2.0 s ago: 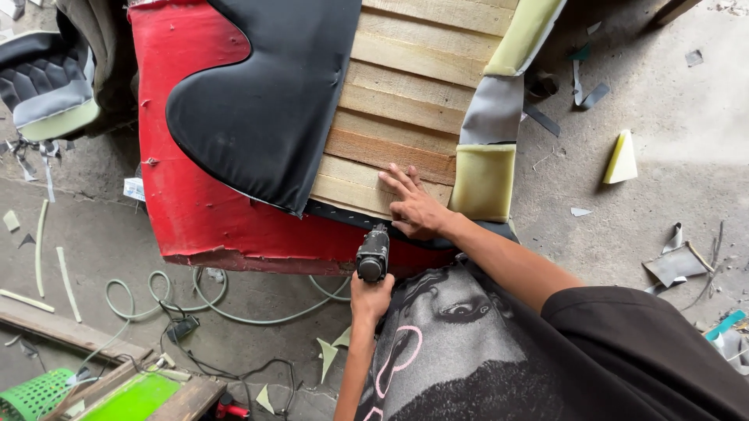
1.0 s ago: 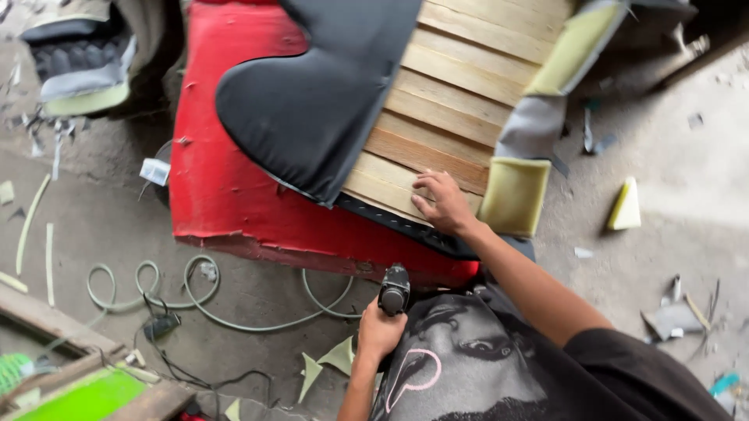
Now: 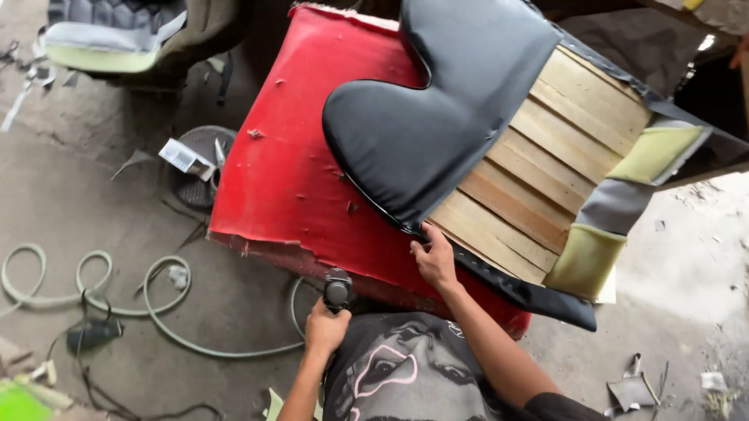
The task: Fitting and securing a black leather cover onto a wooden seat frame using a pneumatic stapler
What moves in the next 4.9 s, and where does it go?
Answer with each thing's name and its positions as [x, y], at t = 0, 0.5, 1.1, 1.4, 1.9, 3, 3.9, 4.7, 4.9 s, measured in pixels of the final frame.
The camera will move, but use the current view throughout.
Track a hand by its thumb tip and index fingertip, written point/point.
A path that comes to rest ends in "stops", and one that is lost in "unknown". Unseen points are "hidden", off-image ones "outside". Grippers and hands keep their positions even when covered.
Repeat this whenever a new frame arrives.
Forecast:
wooden seat frame with black leather cover: [509, 117] [501, 131] [503, 126] [501, 127] [502, 122] [513, 121] [513, 125] [510, 132] [514, 127]
pneumatic stapler: [337, 290] [318, 242] [322, 241] [325, 243] [337, 242] [384, 245] [411, 247] [411, 251] [381, 254]
left hand: [341, 312]/[338, 306] [321, 271]/[321, 265] [322, 267]/[323, 256] [325, 267]/[325, 258] [338, 265]/[330, 255] [388, 277]/[384, 279] [405, 275]/[401, 274] [397, 276]/[396, 278] [377, 285]/[373, 288]
right hand: [413, 242]/[420, 224] [405, 248]/[414, 234] [403, 242]/[418, 240] [409, 231]/[424, 240] [417, 217]/[437, 226] [417, 208]/[435, 221] [416, 211]/[436, 219] [414, 211]/[429, 214] [410, 211]/[436, 220]

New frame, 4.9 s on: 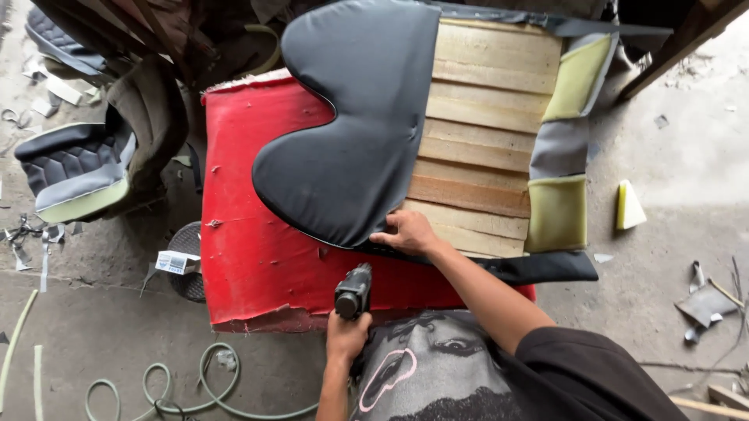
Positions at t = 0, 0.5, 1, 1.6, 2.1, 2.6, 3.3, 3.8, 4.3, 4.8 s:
wooden seat frame with black leather cover: [423, 123] [420, 135] [427, 155] [427, 159] [453, 153] [458, 153] [480, 152] [491, 150] [464, 153] [428, 163]
pneumatic stapler: [352, 292] [286, 320] [263, 275] [278, 261] stops
left hand: [366, 318]/[363, 323] [308, 326]/[307, 331] [283, 276]/[261, 281] [310, 233]/[294, 229] [318, 243]/[306, 240] [325, 252]/[317, 244] [407, 289]/[388, 278] [348, 169]/[325, 161] [325, 221]/[307, 230] [359, 215]/[341, 201]
right hand: [370, 237]/[399, 233] [394, 249]/[410, 258] [462, 278]/[469, 274] [493, 260]/[467, 265] [537, 272]/[483, 256] [525, 279]/[479, 261] [585, 254]/[554, 261] [604, 239]/[605, 233] [600, 196]/[603, 185] [564, 161]/[554, 162]

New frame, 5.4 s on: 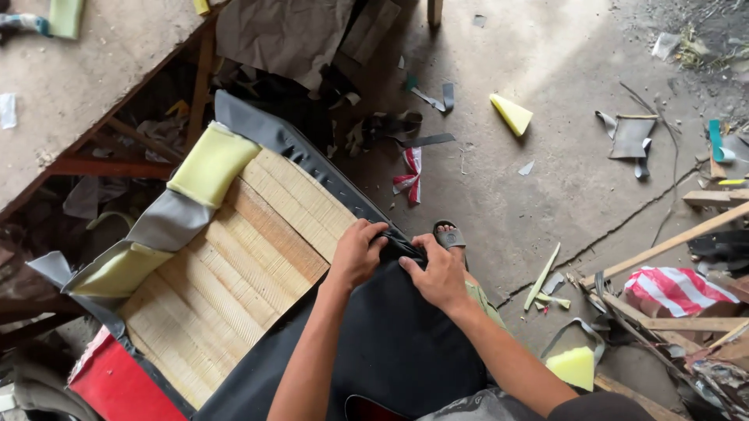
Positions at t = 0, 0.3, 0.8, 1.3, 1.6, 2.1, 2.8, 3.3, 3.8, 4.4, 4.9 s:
wooden seat frame with black leather cover: [287, 313] [287, 314] [290, 304] [288, 307] [284, 307] [284, 308] [288, 305] [289, 313] [270, 296] [246, 302] [260, 304]
left hand: [385, 239]/[387, 228] [389, 232]/[385, 230] [391, 223]/[384, 226] [392, 223]/[385, 225] [392, 219]/[384, 224] [391, 221]/[384, 226] [390, 224]/[380, 224] outside outside outside outside
right hand: [400, 260]/[413, 245] [400, 247]/[409, 245] [405, 242]/[411, 242] [405, 241]/[411, 243] [407, 233]/[415, 241] [398, 235]/[406, 237] [393, 237]/[375, 209] [397, 228]/[388, 209] [400, 249]/[396, 231] [385, 276]/[386, 257] [381, 282]/[383, 255]

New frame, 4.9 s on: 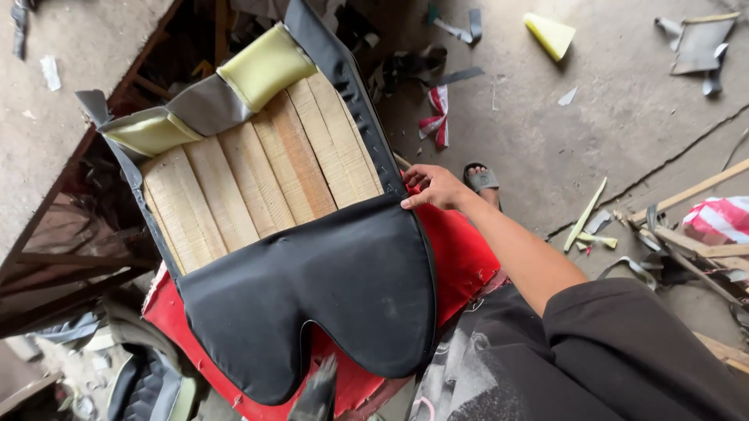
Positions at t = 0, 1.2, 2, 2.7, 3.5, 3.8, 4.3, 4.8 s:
wooden seat frame with black leather cover: [287, 232] [307, 214] [298, 214] [300, 213] [300, 212] [289, 224] [292, 234] [298, 228]
pneumatic stapler: [316, 395] [401, 248] [384, 258] [386, 248] [393, 238] [395, 313] outside outside
left hand: [319, 401]/[312, 382] [399, 260]/[391, 255] [380, 273]/[385, 252] [380, 265]/[380, 241] [392, 255]/[385, 243] [390, 344]/[387, 317] outside outside
right hand: [402, 207]/[403, 182] [407, 209]/[410, 180] [397, 205]/[399, 201] [399, 200]/[404, 200] [405, 173]/[394, 168] [399, 200]/[411, 180] [402, 230]/[403, 200] [380, 232]/[397, 206]

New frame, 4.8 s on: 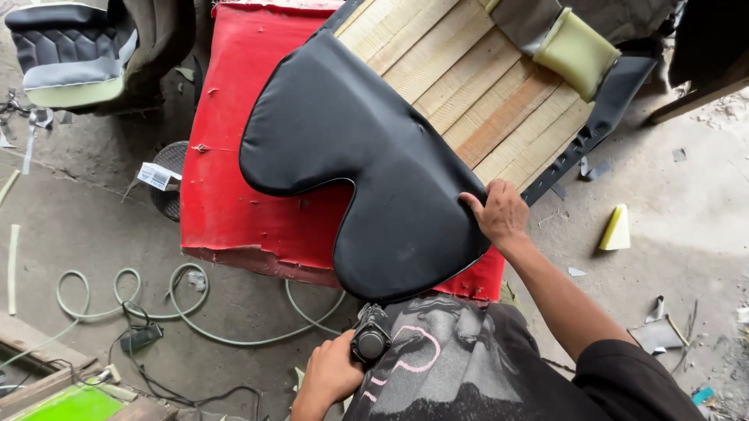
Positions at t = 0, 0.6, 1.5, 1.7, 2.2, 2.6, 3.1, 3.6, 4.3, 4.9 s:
pneumatic stapler: [370, 337] [387, 308] [380, 246] [396, 228] [437, 141] [470, 147] [506, 171] [527, 186] [482, 241] [246, 262]
left hand: [354, 356]/[361, 349] [377, 328]/[377, 313] [385, 290]/[377, 294] [394, 262]/[382, 259] [421, 175]/[422, 170] [447, 186]/[450, 184] [478, 206]/[482, 214] [494, 223]/[505, 231] [464, 279]/[458, 281] [268, 277]/[251, 276]
right hand: [463, 193]/[490, 195] [461, 189]/[487, 194] [471, 176]/[495, 187] [473, 179]/[495, 148] [475, 175]/[484, 149] [476, 174]/[486, 148] [479, 171]/[487, 146] [488, 165]/[487, 150] [495, 160]/[498, 140] [504, 198]/[548, 184]

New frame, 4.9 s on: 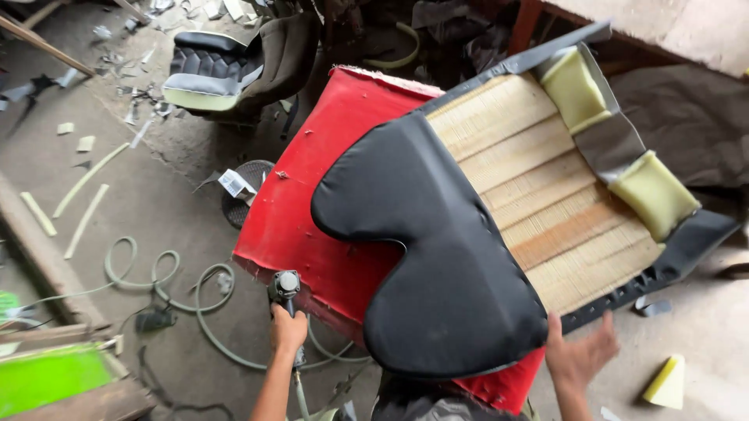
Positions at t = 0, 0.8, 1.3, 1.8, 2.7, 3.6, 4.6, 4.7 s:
wooden seat frame with black leather cover: [486, 210] [494, 222] [487, 230] [495, 231] [489, 231] [490, 230] [496, 235] [498, 237]
pneumatic stapler: [284, 292] [287, 244] [287, 244] [285, 237] [291, 221] [300, 216] [395, 151] [398, 151]
left hand: [297, 313]/[282, 306] [337, 224]/[326, 218] [337, 250]/[332, 259] [307, 250]/[297, 246] [358, 255]/[361, 232] [316, 234]/[290, 223] [370, 189]/[365, 195] [372, 187]/[370, 192]
right hand: [550, 316]/[601, 317] [546, 345]/[566, 356] [447, 218]/[472, 200] [436, 199]/[459, 206] [437, 192]/[458, 205] [433, 188]/[450, 168] [433, 190]/[449, 161] [433, 190]/[449, 161]

